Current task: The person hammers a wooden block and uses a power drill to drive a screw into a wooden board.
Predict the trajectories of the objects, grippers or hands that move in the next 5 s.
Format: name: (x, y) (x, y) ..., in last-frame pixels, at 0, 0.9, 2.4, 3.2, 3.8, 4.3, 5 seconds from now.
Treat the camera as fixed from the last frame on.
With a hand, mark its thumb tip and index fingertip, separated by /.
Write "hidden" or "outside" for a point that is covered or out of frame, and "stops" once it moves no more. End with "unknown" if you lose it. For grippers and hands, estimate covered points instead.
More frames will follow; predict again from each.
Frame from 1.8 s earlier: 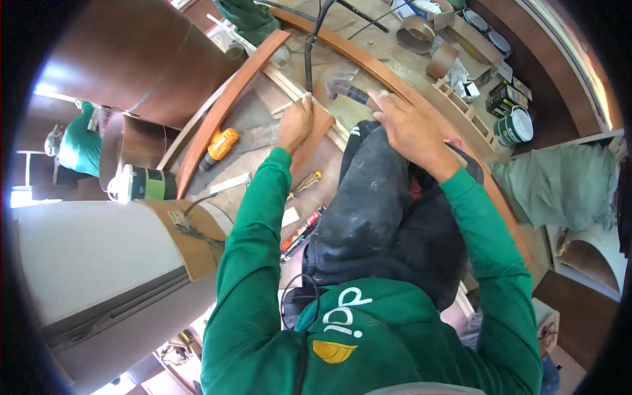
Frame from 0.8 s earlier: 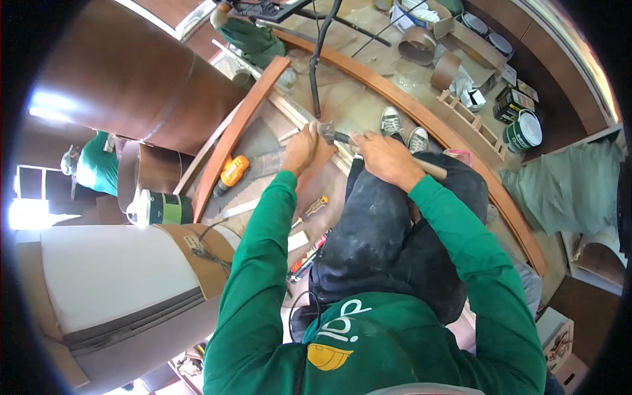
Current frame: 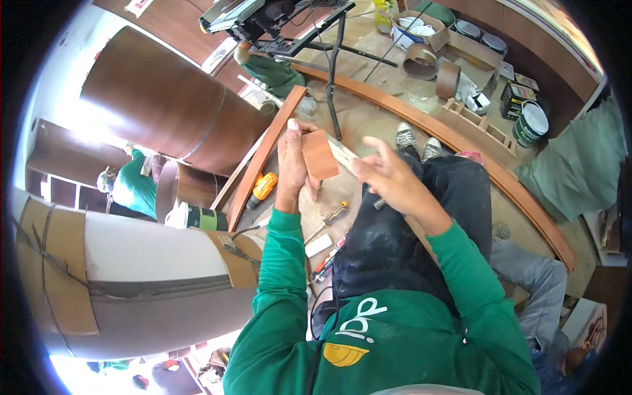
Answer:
reddish wooden board with end block: (316, 163) (320, 170) (306, 168) (306, 170) (291, 166) stops
left hand: (293, 123)/(319, 133) (296, 134)/(323, 142) (328, 178)/(291, 153) (317, 160)/(281, 138) (277, 139)/(261, 127) (270, 131)/(267, 123) (264, 137)/(259, 129)
right hand: (355, 165)/(365, 147) (319, 180)/(320, 171) (330, 147)/(325, 142) (313, 144)/(308, 136) (286, 125)/(279, 118) (280, 133)/(275, 122) (277, 139)/(278, 124)

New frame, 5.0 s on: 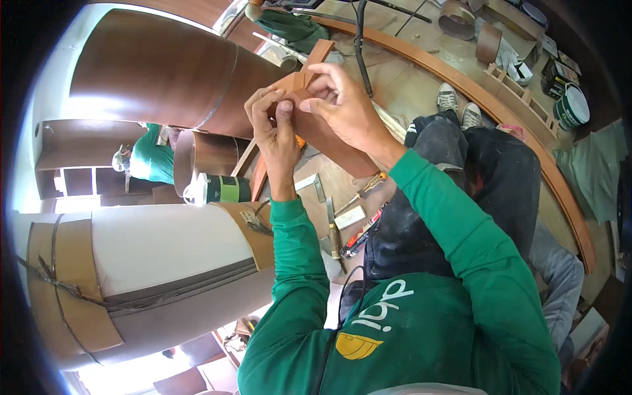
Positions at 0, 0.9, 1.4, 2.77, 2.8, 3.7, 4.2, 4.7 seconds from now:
claw hammer with wooden handle: hidden hidden hidden (549, 179) (553, 180) (514, 184) (491, 181) (474, 179)
reddish wooden board with end block: (326, 133) (284, 136) (282, 132) (369, 149) (369, 146) (377, 144) (355, 147) (350, 148)
left hand: (287, 102)/(281, 92) (271, 124)/(248, 110) (241, 112)/(254, 108) (409, 131)/(410, 79) (409, 131)/(412, 79) (420, 135)/(433, 88) (408, 144)/(425, 107) (412, 143)/(425, 116)
right hand: (304, 103)/(304, 85) (286, 142)/(290, 136) (285, 139)/(289, 133) (534, 182)/(531, 170) (541, 181)/(537, 167) (500, 184)/(500, 174) (486, 187)/(492, 165) (471, 183)/(477, 170)

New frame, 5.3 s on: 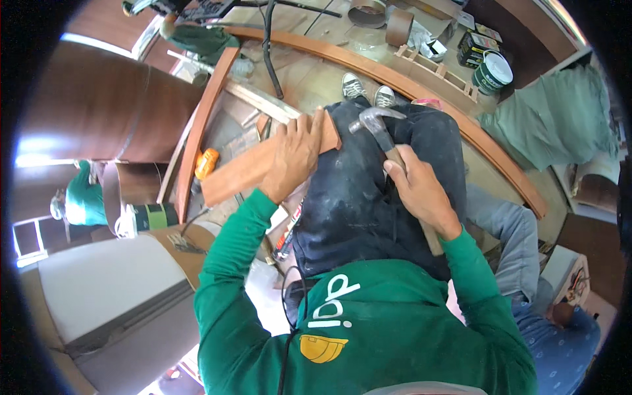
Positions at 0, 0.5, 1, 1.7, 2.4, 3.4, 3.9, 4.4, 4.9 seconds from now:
claw hammer with wooden handle: (400, 168) (384, 209) (382, 208) (382, 208) (382, 208) (401, 201) (252, 212) (224, 224) (226, 220)
reddish wooden board with end block: (269, 158) (279, 163) (283, 165) (280, 165) (276, 167) (285, 162) stops
left hand: (311, 146)/(318, 108) (310, 168)/(310, 117) (316, 136)/(313, 115) (326, 135)/(315, 123) (324, 145)/(307, 119) (322, 178)/(295, 153) (227, 186)/(235, 188) (218, 193)/(209, 201) (278, 182)/(274, 178)
right hand: (388, 167)/(395, 161) (368, 212)/(381, 202) (406, 126)/(412, 121) (405, 122)/(411, 111) (406, 120)/(411, 108) (397, 213)/(399, 198) (292, 234)/(279, 207) (414, 149)/(413, 137) (399, 108)/(399, 102)

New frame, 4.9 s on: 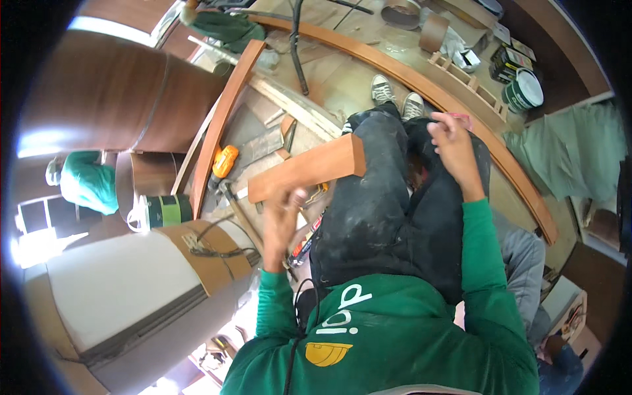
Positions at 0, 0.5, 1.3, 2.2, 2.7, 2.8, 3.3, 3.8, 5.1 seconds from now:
reddish wooden board with end block: (307, 168) (301, 161) (438, 63) (307, 144) stops
orange cordless drill: (223, 163) (223, 163) (223, 163) (223, 163) (225, 159) (225, 157) (244, 149) (260, 133) hidden
left hand: (299, 192)/(295, 186) (280, 169)/(291, 160) (426, 81)/(425, 74) (293, 137)/(288, 134) (242, 164)/(224, 151) (244, 159)/(228, 149) (252, 150)/(240, 140) (260, 113)/(247, 115) (443, 122)/(440, 110)
right hand: (430, 127)/(431, 119) (408, 162)/(413, 150) (414, 161)/(413, 157) (412, 164)/(411, 154) (408, 166)/(409, 158) (407, 165)/(409, 158) (445, 158)/(443, 142) (434, 165)/(443, 170) (409, 165)/(410, 166)

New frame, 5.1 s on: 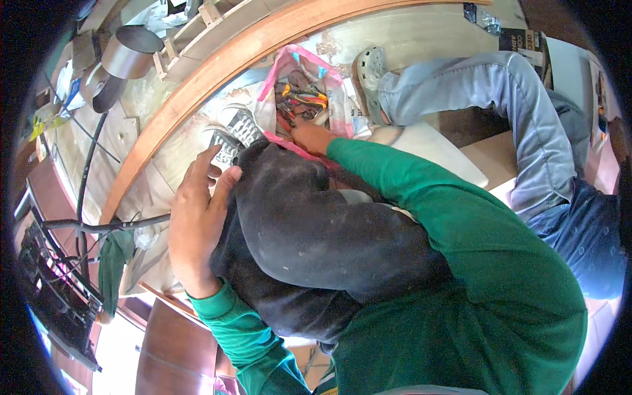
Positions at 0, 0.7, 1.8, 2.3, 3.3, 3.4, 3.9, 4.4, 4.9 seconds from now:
orange cordless drill: hidden hidden hidden (210, 303) (210, 303) (210, 303) (221, 301) (267, 378) (259, 345)
left hand: (235, 170)/(218, 150) (232, 175)/(215, 153) (227, 211)/(218, 184) (205, 186)/(184, 157) (300, 314)/(294, 306) (305, 308)/(299, 299) (286, 313)/(284, 298) (246, 382)/(230, 361) (230, 371)/(238, 360)
right hand: (294, 140)/(296, 135) (281, 119)/(288, 118) (288, 119)/(293, 110) (302, 106)/(297, 106) (237, 295)/(220, 299) (220, 294)/(208, 305) (214, 287)/(206, 301) (282, 384)/outside (274, 338)/(267, 325)

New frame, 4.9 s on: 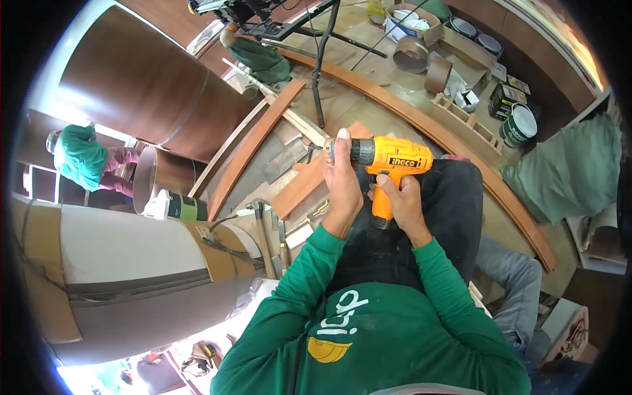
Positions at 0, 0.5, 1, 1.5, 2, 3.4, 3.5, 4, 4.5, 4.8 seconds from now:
orange cordless drill: (393, 160) (382, 207) (386, 208) (370, 216) (366, 222) (378, 224) (378, 223) (384, 219) (395, 213) (416, 193)
dark screwdriver bit: (315, 147) (335, 146) (338, 146) hidden hidden hidden hidden hidden hidden hidden
metal drill bit with orange collar: hidden hidden hidden hidden hidden hidden (313, 207) (329, 167) (337, 167) (355, 155)
left hand: (338, 134)/(346, 146) (353, 143)/(362, 154) (363, 145)/(365, 156) (312, 151)/(341, 167) (315, 159)/(333, 178) (322, 196)/(316, 193) (309, 188)/(313, 187) (307, 154)/(319, 150) (317, 152)/(331, 148) (331, 145)/(345, 139)
right hand: (379, 177)/(375, 174) (374, 197)/(377, 187) (373, 203)/(374, 192) (369, 212)/(367, 201) (365, 218)/(363, 205) (371, 220)/(371, 210) (370, 219)/(372, 211) (371, 218)/(375, 210) (373, 220)/(377, 208) (392, 212)/(387, 201)

